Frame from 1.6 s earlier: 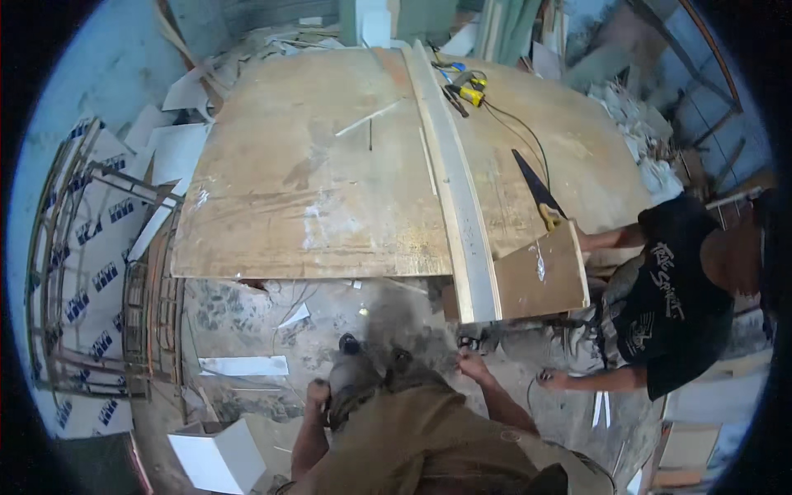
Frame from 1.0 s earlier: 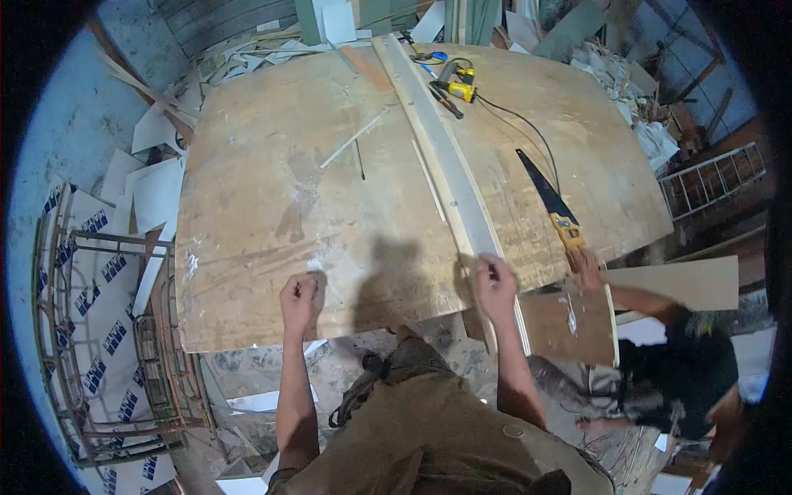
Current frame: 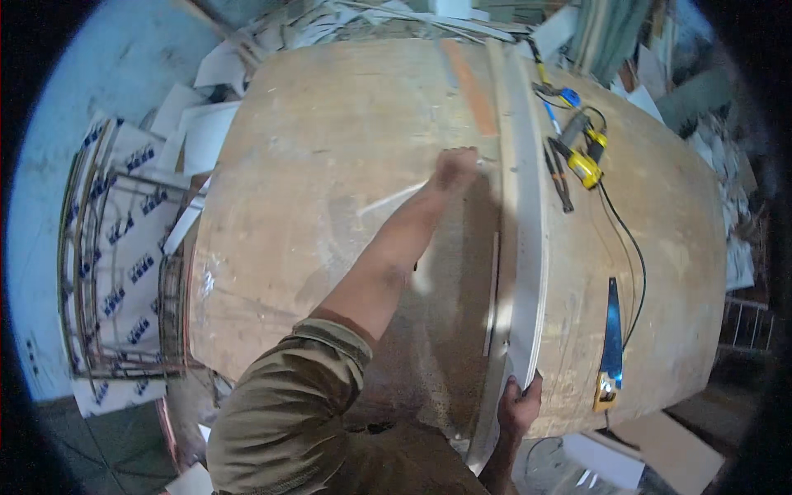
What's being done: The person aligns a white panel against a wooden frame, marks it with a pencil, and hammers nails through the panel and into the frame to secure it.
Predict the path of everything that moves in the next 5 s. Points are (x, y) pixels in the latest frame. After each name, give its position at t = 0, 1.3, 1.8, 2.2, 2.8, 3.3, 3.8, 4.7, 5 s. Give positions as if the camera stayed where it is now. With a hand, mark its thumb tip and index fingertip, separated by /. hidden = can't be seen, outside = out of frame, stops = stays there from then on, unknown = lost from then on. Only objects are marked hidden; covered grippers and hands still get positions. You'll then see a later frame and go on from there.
T-shaped plywood guide with white panel: (526, 235) outside stops
thin white edging strip: (394, 198) (311, 491) outside outside outside outside outside hidden hidden
left hand: (471, 162)/(470, 156) outside/(340, 491) outside outside outside outside outside outside outside
right hand: (513, 379)/(529, 363) (354, 477)/(367, 479) outside outside/(355, 494) outside outside outside outside outside

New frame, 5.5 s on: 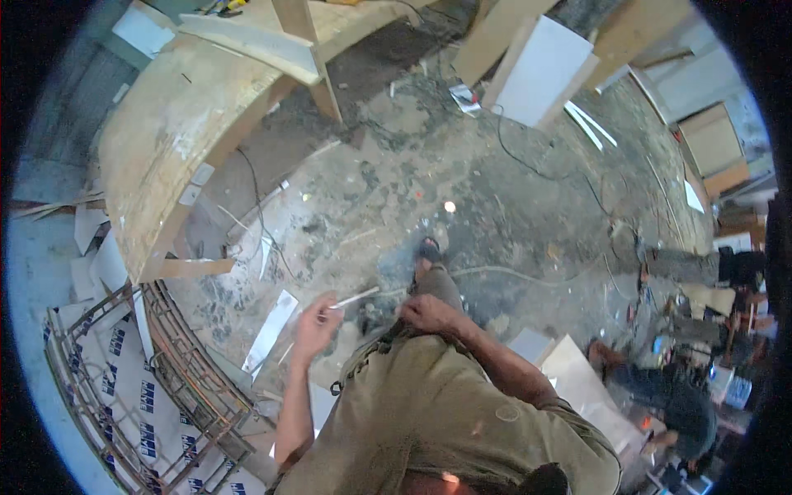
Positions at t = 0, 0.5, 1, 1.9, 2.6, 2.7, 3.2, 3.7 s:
T-shaped plywood guide with white panel: (254, 43) (254, 43) (254, 43) outside outside outside outside outside
small white pencil: (354, 298) (433, 216) (374, 133) outside outside hidden hidden hidden
hand saw with orange handle: outside outside outside (323, 10) (311, 10) (305, 16) (296, 28) (296, 28)
yellow nail gun with hose: (230, 5) (230, 5) (230, 5) (230, 5) (230, 5) (230, 5) outside (252, 7)
left hand: (337, 313)/(333, 294) (436, 213)/(437, 210) (356, 131)/(354, 134) outside outside outside outside (231, 7)/(232, 16)
right hand: (400, 305)/(409, 312) (440, 215)/(447, 221) (445, 109)/(452, 115) (359, 22)/(349, 7) (346, 14)/(336, 11) (345, 16)/(333, 15) outside outside

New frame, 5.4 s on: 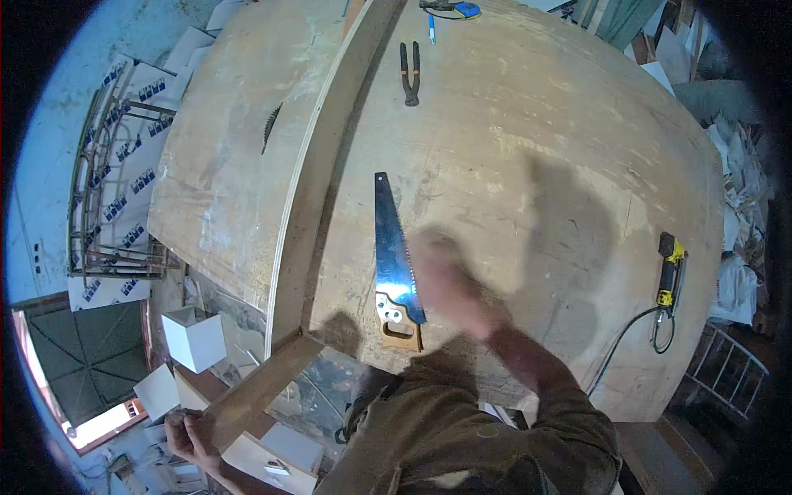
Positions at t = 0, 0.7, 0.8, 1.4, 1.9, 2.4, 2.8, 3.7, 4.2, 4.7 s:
T-shaped plywood guide with white panel: (314, 167) (297, 171) (291, 166) (339, 96) (344, 96) (357, 121) (349, 137) (249, 282) (325, 275) (315, 312)
hand saw with orange handle: (395, 266) (570, 246) (626, 269) (632, 284) stops
black and orange pincers: (411, 74) (411, 74) (411, 74) (414, 58) (443, 94) (566, 197) (592, 223) stops
blue and white pen: (432, 28) (432, 28) (432, 28) (432, 28) (470, 34) (602, 137) (621, 177) stops
left hand: (185, 414)/(190, 416) (193, 408)/(197, 407) (195, 410)/(196, 408) (175, 418)/(182, 420) (188, 423)/(180, 412) (178, 384)/(186, 394) (177, 386)/(183, 385) (314, 436)/(311, 430) (450, 417)/(452, 409) (306, 393)/(310, 383)
right hand: (433, 268)/(427, 242) (531, 267)/(532, 243) (581, 255)/(582, 233) (398, 80)/(410, 52) (446, 56)/(463, 45) (589, 149)/(594, 153) (626, 199)/(634, 193) (547, 277)/(548, 273) (483, 377)/(478, 373) (463, 397)/(461, 393)

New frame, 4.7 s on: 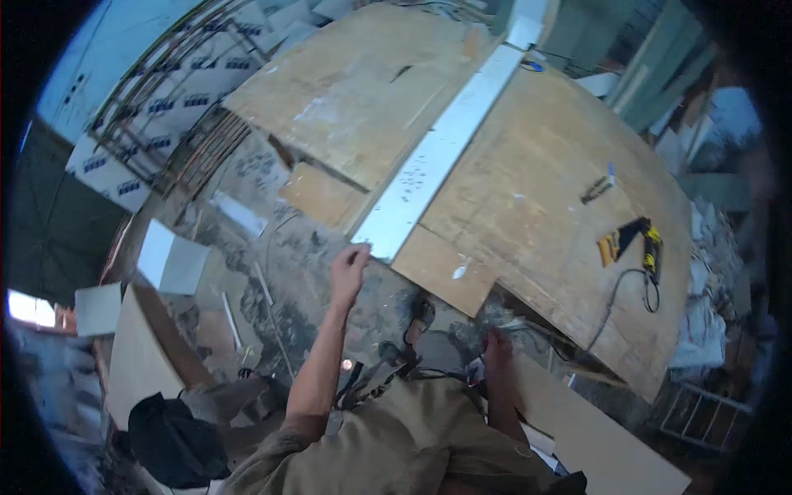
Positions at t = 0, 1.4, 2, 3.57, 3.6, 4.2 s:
T-shaped plywood guide with white panel: (439, 148) (436, 131) (460, 129) (497, 110) (498, 110) (506, 121)
thin pale wooden stick: (429, 108) (429, 108) (429, 108) (482, 52) (483, 51) hidden
left hand: (365, 246)/(368, 243) (286, 217)/(288, 226) (305, 191)/(302, 197) (474, 72)/(486, 71) (474, 70)/(486, 71) (456, 54)/(456, 51)
right hand: (489, 330)/(485, 329) (483, 350)/(470, 358) (503, 317)/(503, 320) (458, 176)/(473, 177) stops

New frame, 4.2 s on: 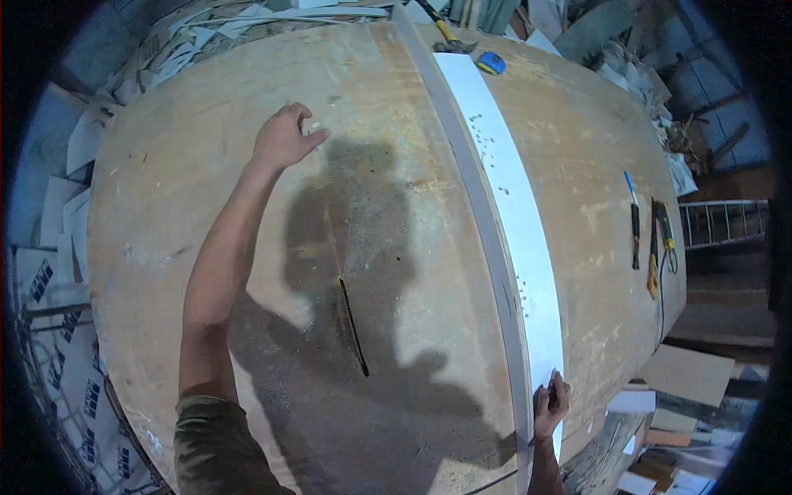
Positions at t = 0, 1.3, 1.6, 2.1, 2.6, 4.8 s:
T-shaped plywood guide with white panel: (520, 229) (527, 365) stops
left hand: (320, 127)/(307, 115) (334, 493)/(333, 483) outside outside (527, 434)/(527, 427) (511, 398)/(500, 398)
right hand: (544, 387)/(554, 372) outside/(557, 491) outside outside (575, 438)/(570, 434) (486, 76)/(475, 69)

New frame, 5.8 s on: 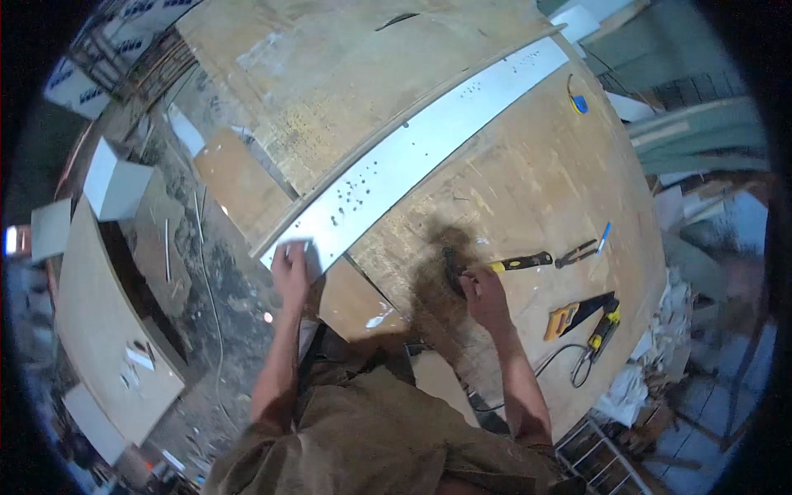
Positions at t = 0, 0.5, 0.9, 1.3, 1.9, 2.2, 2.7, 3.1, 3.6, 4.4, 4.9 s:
T-shaped plywood guide with white panel: (415, 146) (415, 146) (424, 137) (390, 112) (334, 80) (341, 68) (338, 59) stops
claw hammer with yellow and black handle: (501, 266) (493, 270) (487, 268) (487, 268) (487, 268) (487, 268) (487, 268) (487, 268) (488, 253) (350, 180) (341, 189)
left hand: (296, 240)/(298, 238) (223, 227)/(236, 227) (217, 156)/(235, 155) (196, 116)/(211, 116) (188, 116)/(201, 123) (201, 100)/(210, 113) (174, 176)/(177, 177) (198, 157)/(199, 162) (172, 150)/(174, 149) (313, 82)/(317, 83) (331, 101)/(337, 99)
right hand: (467, 275)/(468, 263) (467, 284)/(483, 266) (401, 347)/(402, 346) (360, 312)/(358, 310) (329, 301)/(330, 311) (357, 286)/(361, 303) (296, 286)/(294, 291) (339, 331)/(340, 335) (458, 283)/(484, 289) (352, 196)/(373, 187) (350, 204)/(367, 199)

